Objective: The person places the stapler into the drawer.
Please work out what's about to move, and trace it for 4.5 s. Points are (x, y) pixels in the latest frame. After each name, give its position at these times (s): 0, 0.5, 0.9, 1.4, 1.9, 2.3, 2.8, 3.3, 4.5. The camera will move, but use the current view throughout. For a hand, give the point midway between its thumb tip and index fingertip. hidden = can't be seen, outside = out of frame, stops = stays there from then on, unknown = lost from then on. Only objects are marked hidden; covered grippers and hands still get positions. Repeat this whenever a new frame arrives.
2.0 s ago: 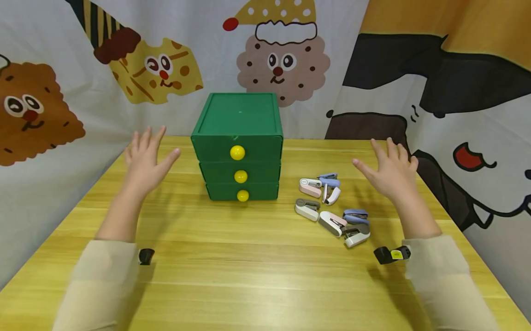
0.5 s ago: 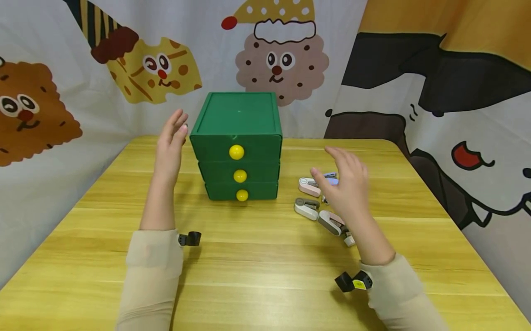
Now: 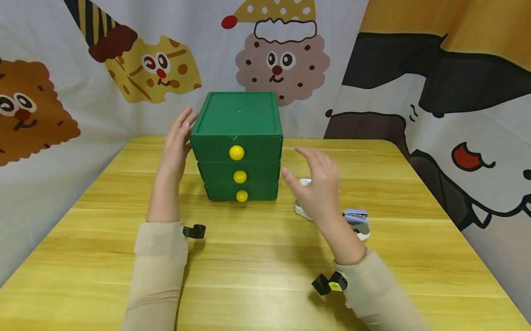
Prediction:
green drawer with yellow knob: (236, 149) (236, 149) (236, 149) (236, 149) (237, 149) (237, 149) (236, 149) (237, 155) (238, 173)
right hand: (291, 158) (261, 159) (245, 158) (239, 156) (237, 154) (237, 153) (237, 154) (237, 162) (239, 185)

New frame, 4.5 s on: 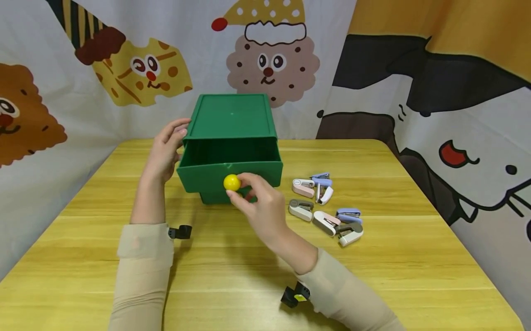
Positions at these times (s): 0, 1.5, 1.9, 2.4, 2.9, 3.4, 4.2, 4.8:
right hand: (232, 186) (275, 161) (303, 143) (308, 148) (304, 166) (303, 179) (305, 186) (304, 180)

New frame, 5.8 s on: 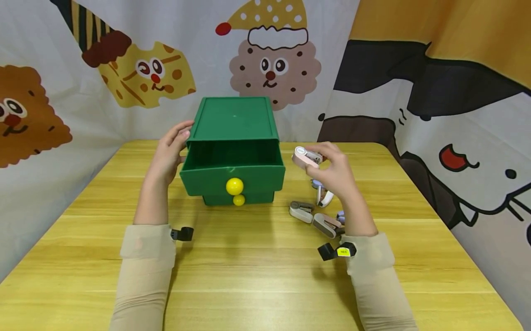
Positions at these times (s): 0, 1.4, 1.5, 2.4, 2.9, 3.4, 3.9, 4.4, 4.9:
pink and white mini stapler: (307, 159) (269, 147) (265, 152) (268, 159) stops
right hand: (309, 157) (268, 144) (264, 145) (291, 151) (301, 168) (302, 190) (301, 203) (301, 209) (300, 211)

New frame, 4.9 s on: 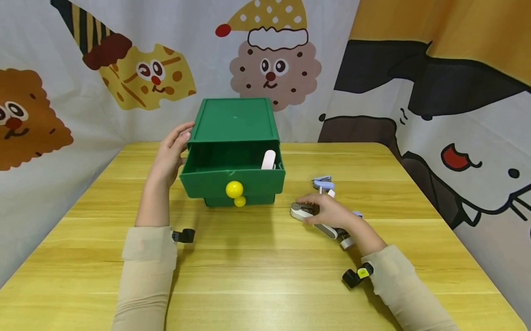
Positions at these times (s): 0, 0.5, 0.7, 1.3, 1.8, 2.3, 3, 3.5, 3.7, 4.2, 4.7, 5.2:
gray and white mini stapler: (303, 212) (306, 204) (308, 199) (315, 184) (315, 173) (293, 156) (256, 150) (250, 162) stops
right hand: (301, 211) (305, 202) (307, 198) (313, 182) (315, 170) (293, 154) (253, 148) (240, 149) (244, 149) (275, 151) (305, 152) (317, 167)

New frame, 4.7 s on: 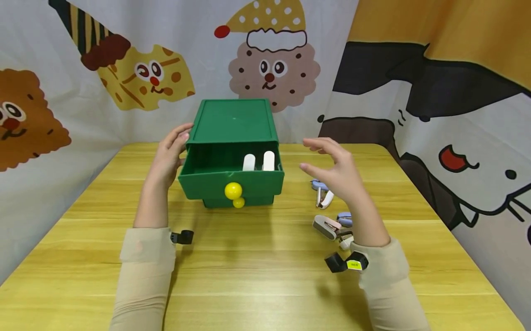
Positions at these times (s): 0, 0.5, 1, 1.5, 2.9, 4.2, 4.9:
white mini stapler: (324, 198) (324, 198) (324, 198) (325, 198) (327, 193) (314, 163) (273, 148)
right hand: (303, 153) (316, 168) (322, 181) (324, 193) (321, 191) (308, 161) (266, 145)

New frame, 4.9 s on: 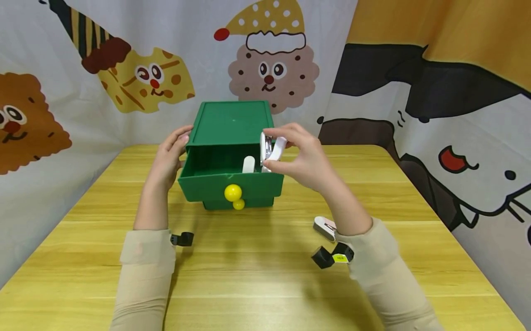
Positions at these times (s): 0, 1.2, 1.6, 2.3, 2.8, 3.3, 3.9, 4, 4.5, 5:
green drawer with yellow knob: (232, 184) (232, 184) (232, 184) (232, 184) (232, 184) (230, 184) (231, 180) (231, 177) (232, 166) (232, 160)
white mini stapler: (272, 150) (206, 171) (206, 171) (206, 171) (206, 171) (206, 171) (206, 171) (206, 171) hidden hidden
right hand: (265, 147) (216, 153) (217, 151) (229, 156) (233, 173) (230, 191) (228, 191) (227, 187) (230, 172) (230, 164)

